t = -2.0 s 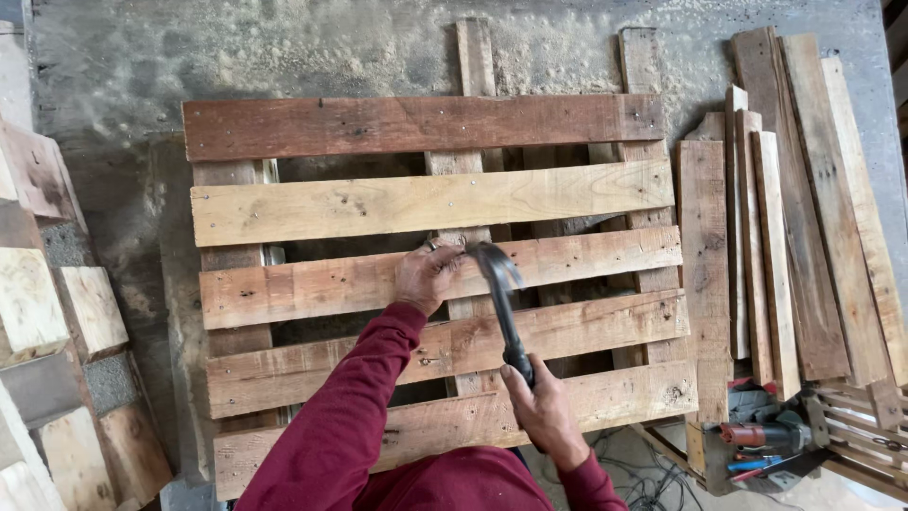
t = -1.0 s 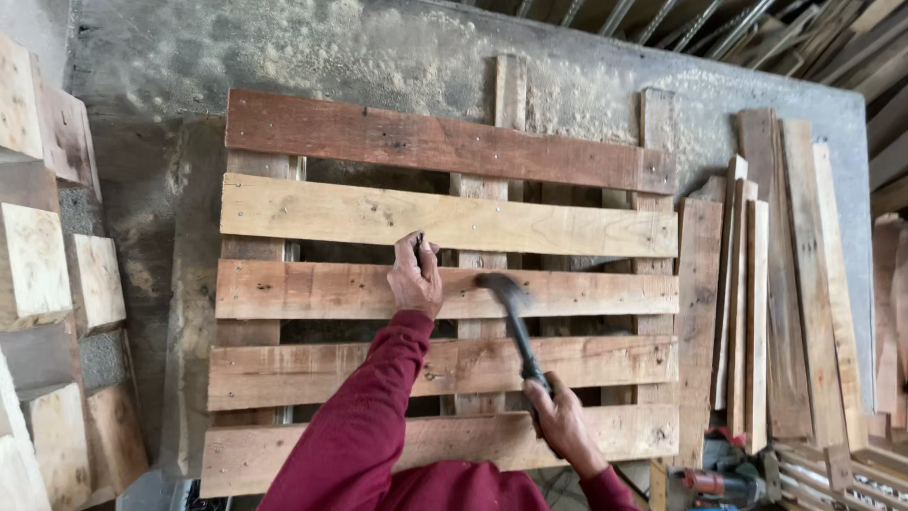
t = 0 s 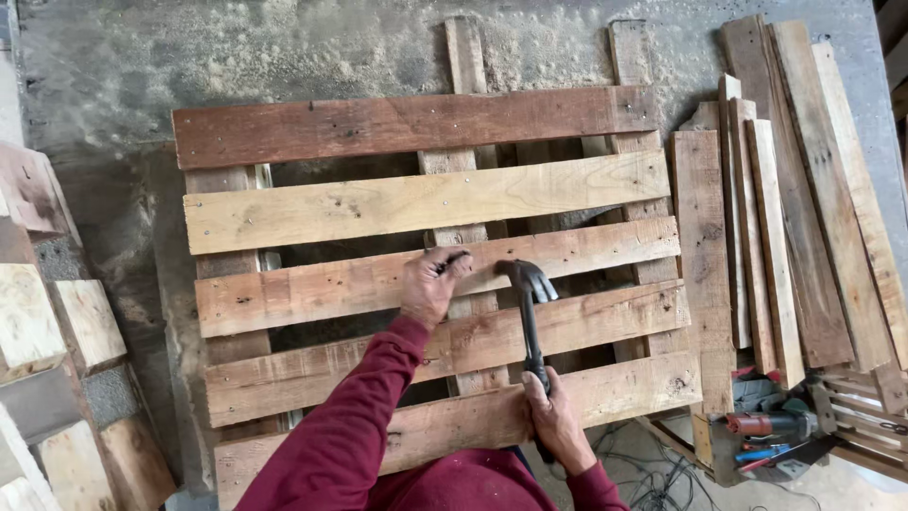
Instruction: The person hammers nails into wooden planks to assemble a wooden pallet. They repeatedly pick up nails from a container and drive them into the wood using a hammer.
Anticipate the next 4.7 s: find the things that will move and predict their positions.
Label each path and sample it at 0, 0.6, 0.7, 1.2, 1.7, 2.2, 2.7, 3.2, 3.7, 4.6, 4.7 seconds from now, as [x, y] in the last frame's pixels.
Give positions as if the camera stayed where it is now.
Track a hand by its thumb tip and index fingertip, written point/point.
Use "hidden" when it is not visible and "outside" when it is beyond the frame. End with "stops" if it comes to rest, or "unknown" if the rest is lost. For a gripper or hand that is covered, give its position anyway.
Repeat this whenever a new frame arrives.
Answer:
claw hammer with black handle: [531, 335] [570, 324] [837, 454] [793, 383] [825, 366] [589, 317] [840, 352] [567, 369] [606, 370] outside [831, 510]
handful of dark nails: [445, 264] [443, 265] [426, 262] [402, 253] [412, 272] [414, 328] [437, 344] [458, 324] [468, 329] [403, 309] [402, 317]
left hand: [471, 259]/[470, 258] [464, 261]/[465, 252] [442, 251]/[439, 240] [415, 245]/[415, 240] [426, 264]/[426, 264] [435, 318]/[429, 312] [456, 333]/[453, 329] [477, 319]/[472, 313] [492, 323]/[485, 315] [412, 299]/[396, 301] [407, 308]/[395, 301]
right hand: [530, 374]/[528, 381] [580, 373]/[570, 374] [774, 466]/[700, 388] [746, 413]/[699, 375] [772, 396]/[691, 384] [584, 380]/[578, 369] [715, 405]/[679, 373] [582, 430]/[577, 422] [597, 437]/[587, 426] outside/[810, 444] [714, 456]/[672, 433]

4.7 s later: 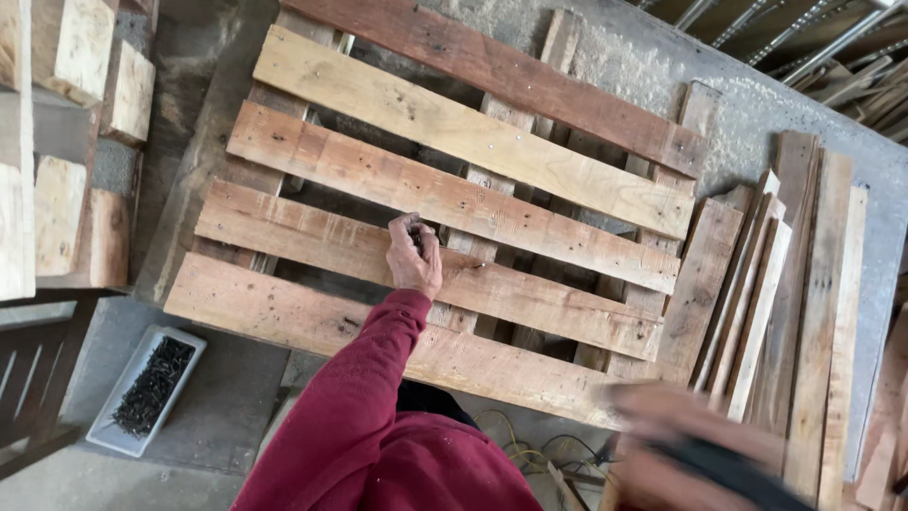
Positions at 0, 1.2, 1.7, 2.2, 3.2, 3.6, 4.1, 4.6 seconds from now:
claw hammer with black handle: [738, 480] [507, 332] [512, 354] [504, 367] [493, 381] [462, 371] [459, 380] [451, 375]
handful of dark nails: [417, 234] [414, 258] [444, 321] [427, 323] [444, 291] [400, 248] [400, 246] [399, 239]
left hand: [425, 228]/[417, 218] [402, 242]/[410, 234] [439, 305]/[445, 298] [434, 297]/[437, 306] [453, 299]/[464, 286] [411, 242]/[412, 236] [406, 245]/[411, 234] [402, 239]/[408, 234]
right hand: [652, 410]/[622, 387] [515, 391]/[510, 398] [519, 424]/[515, 426] [478, 432]/[470, 433] [466, 450]/[460, 445] [439, 435]/[435, 445] [444, 433]/[432, 440] [418, 432]/[411, 440]

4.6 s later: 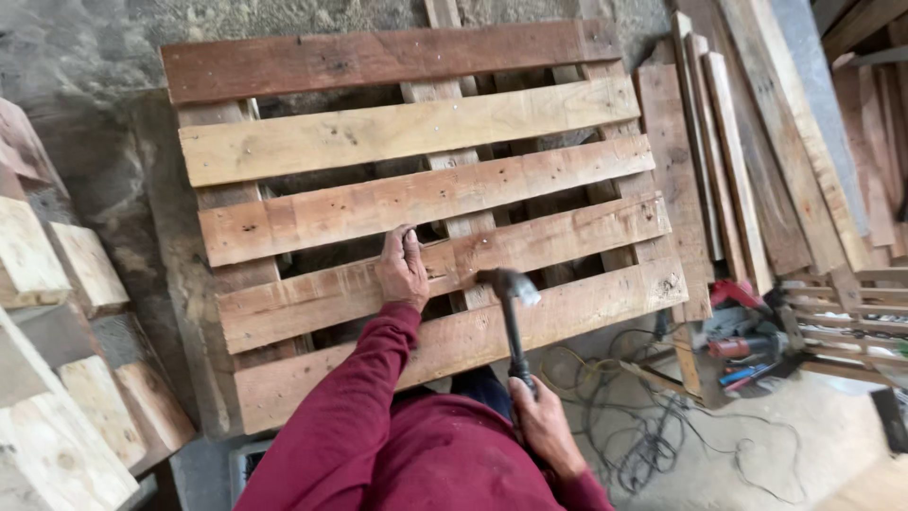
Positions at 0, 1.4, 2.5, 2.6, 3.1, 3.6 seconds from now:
claw hammer with black handle: [512, 334] [735, 168] stops
handful of dark nails: [406, 237] [701, 236] hidden hidden hidden hidden
left hand: [409, 235]/[411, 229] [700, 218]/[708, 221] [418, 402]/[391, 405] [353, 449]/[335, 449] outside/[236, 507] [426, 360]/[400, 337]
right hand: [516, 387]/[515, 398] [785, 217]/[802, 196] [404, 442]/[383, 444] [345, 483]/[323, 489] outside [375, 341]/[363, 331]

